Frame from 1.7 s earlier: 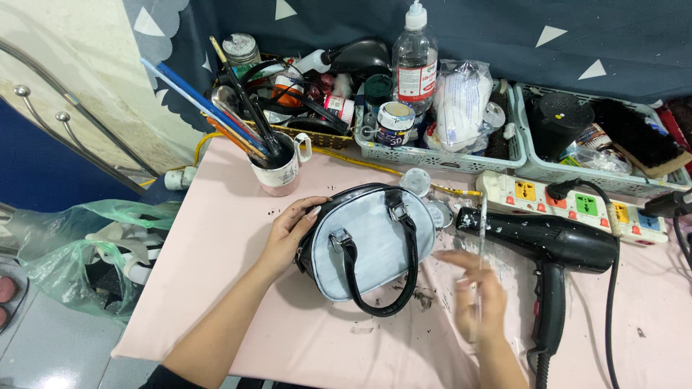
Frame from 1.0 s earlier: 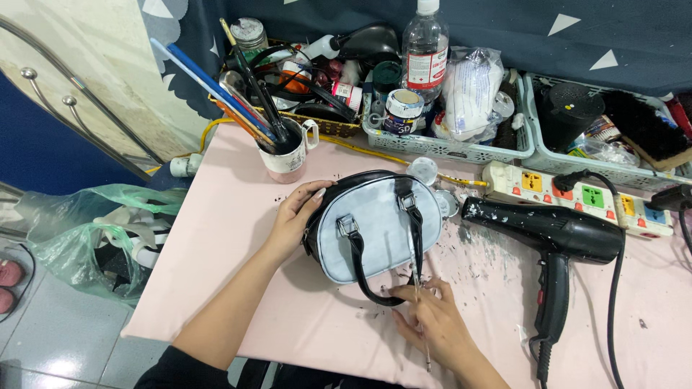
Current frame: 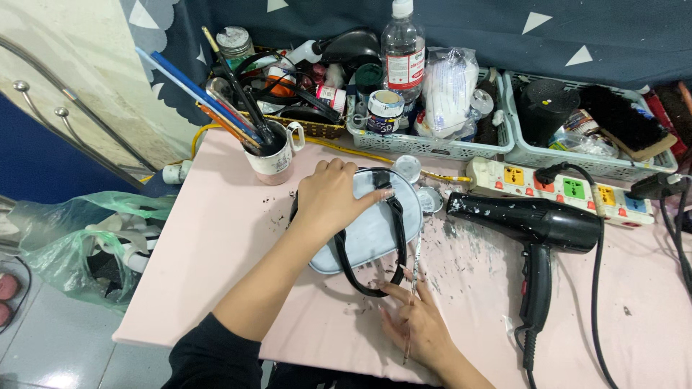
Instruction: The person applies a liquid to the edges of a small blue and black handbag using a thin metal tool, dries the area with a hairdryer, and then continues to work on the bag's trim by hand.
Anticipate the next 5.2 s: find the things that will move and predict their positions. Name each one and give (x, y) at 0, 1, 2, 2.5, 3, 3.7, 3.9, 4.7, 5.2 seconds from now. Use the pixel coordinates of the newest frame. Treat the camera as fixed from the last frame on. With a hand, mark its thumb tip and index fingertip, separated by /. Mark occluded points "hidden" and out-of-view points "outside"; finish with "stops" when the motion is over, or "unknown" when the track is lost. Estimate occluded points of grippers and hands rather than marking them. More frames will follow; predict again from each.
thin silvery paintbrush: (413, 297) (488, 197) (515, 217) (457, 196) (447, 196) (460, 200) (463, 202) (454, 209) (457, 211)
left hand: (387, 198)/(350, 172) (383, 208)/(353, 181) stops
right hand: (381, 311)/(401, 314) (473, 212)/(472, 204) (490, 201)/(492, 204) (431, 191)/(434, 193) (427, 193)/(431, 193) (435, 192)/(439, 195) (439, 192)/(443, 196) (435, 199)/(439, 200) (439, 199)/(444, 199)

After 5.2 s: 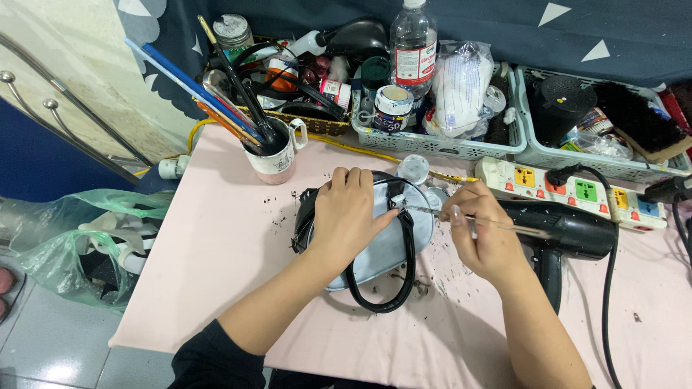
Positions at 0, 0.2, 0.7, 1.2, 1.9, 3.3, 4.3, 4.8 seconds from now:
thin silvery paintbrush: (474, 220) (483, 221) (484, 219) (485, 218) (512, 193) (508, 206) (434, 242) (439, 245)
left hand: (394, 216)/(363, 187) (395, 216)/(362, 187) (394, 215)/(363, 188) (394, 215)/(363, 189) (396, 217)/(364, 188) (396, 218)/(360, 186) (345, 144)/(364, 169) (345, 144)/(363, 165)
right hand: (454, 208)/(460, 208) (456, 206)/(461, 207) (458, 204)/(462, 205) (461, 202)/(465, 205) (489, 182)/(494, 188) (484, 194)/(490, 198) (421, 225)/(425, 225) (424, 229)/(424, 228)

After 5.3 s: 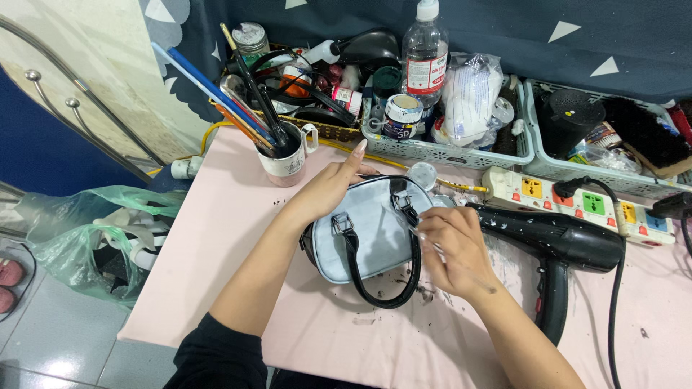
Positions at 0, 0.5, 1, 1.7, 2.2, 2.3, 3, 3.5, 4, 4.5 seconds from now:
thin silvery paintbrush: (443, 249) (437, 258) (441, 255) (443, 262) (448, 231) (451, 245) (428, 246) (559, 240) (470, 278) (462, 284)
left hand: (356, 151)/(366, 143) (358, 152)/(369, 151) (358, 153)/(372, 173) (356, 152)/(372, 171) (361, 160)/(375, 180) (362, 161)/(375, 180) (363, 164)/(377, 183) (365, 168)/(374, 183) (366, 175)/(377, 185) (362, 186)/(378, 180)
right hand: (428, 238)/(428, 234) (417, 245)/(419, 244) (425, 240)/(428, 240) (424, 244)/(427, 243) (434, 224)/(431, 224) (425, 230)/(426, 232) (420, 234)/(423, 230) (544, 213)/(548, 216) (473, 279)/(461, 261) (542, 298)/(583, 294)

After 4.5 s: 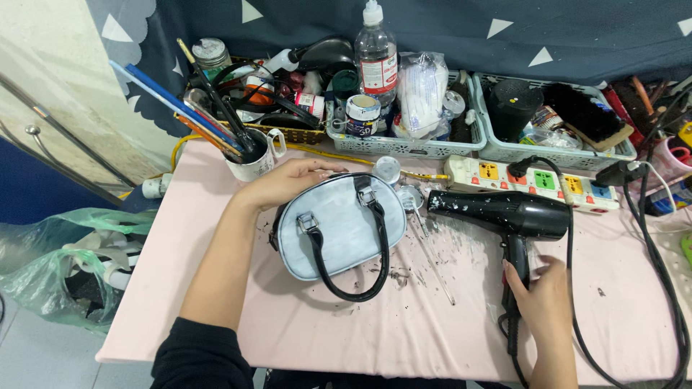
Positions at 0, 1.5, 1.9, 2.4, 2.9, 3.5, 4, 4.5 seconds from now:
small blue and black handbag: (339, 227) (343, 237) (343, 236) (342, 236) (341, 235) (339, 236) stops
black hair dryer: (508, 214) (537, 189) (535, 189) (512, 189) (504, 189) (530, 194) (491, 187) (481, 181)
left hand: (330, 177)/(344, 171) (337, 194)/(339, 191) (336, 194)/(340, 191) (336, 194)/(339, 190) (329, 193)/(340, 192) (314, 209)/(325, 176) (305, 214)/(299, 218) (303, 248)/(303, 223)
right hand: (508, 269)/(544, 260) (539, 244)/(561, 224) (538, 242)/(558, 228) (522, 245)/(544, 228) (511, 236)/(533, 223) (533, 240)/(554, 228) (504, 234)/(525, 221) (492, 232)/(510, 215)

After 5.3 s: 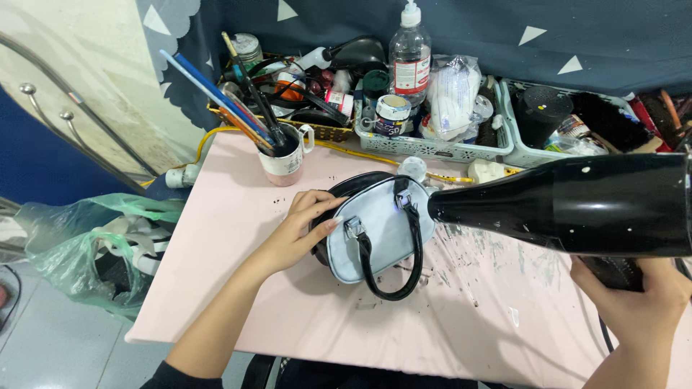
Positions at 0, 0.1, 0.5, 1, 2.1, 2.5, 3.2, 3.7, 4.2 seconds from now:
black hair dryer: (584, 207) (586, 211) (565, 201) (564, 183) (538, 222) stops
left hand: (336, 225)/(345, 202) (336, 226)/(346, 203) (332, 229)/(342, 205) (325, 225)/(337, 204) (322, 220)/(337, 205) (324, 226)/(340, 207) stops
right hand: (580, 260)/(602, 248) (578, 258)/(602, 251) (554, 246)/(579, 236) (546, 239)/(559, 243) (457, 257)/(460, 231) (416, 250)/(426, 241) (424, 248)/(429, 246) (421, 250)/(428, 247) (415, 255)/(425, 232)

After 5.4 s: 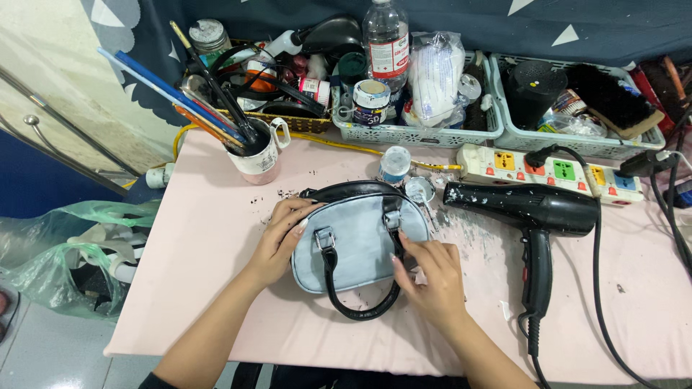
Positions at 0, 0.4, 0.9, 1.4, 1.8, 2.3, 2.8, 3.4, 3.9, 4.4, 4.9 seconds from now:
small blue and black handbag: (358, 238) (358, 237) (345, 220) stops
thin silvery paintbrush: (437, 231) (446, 252) (473, 206) (481, 203) (464, 199) (459, 206) (450, 203) (459, 207) (463, 207) (458, 213) (484, 210)
left hand: (302, 225)/(320, 208) (297, 224)/(314, 206) (280, 208)/(296, 188) (287, 201)/(304, 183) (286, 202)/(300, 186) stops
right hand: (396, 261)/(404, 238) (441, 251)/(457, 234) (483, 221)/(477, 211) (470, 200)/(473, 195) (455, 204)/(464, 199) (448, 211)/(452, 202) (445, 213)/(447, 204) (450, 212)/(452, 206) (453, 207)/(455, 202) (448, 212)/(455, 208) (473, 204)/(473, 200)

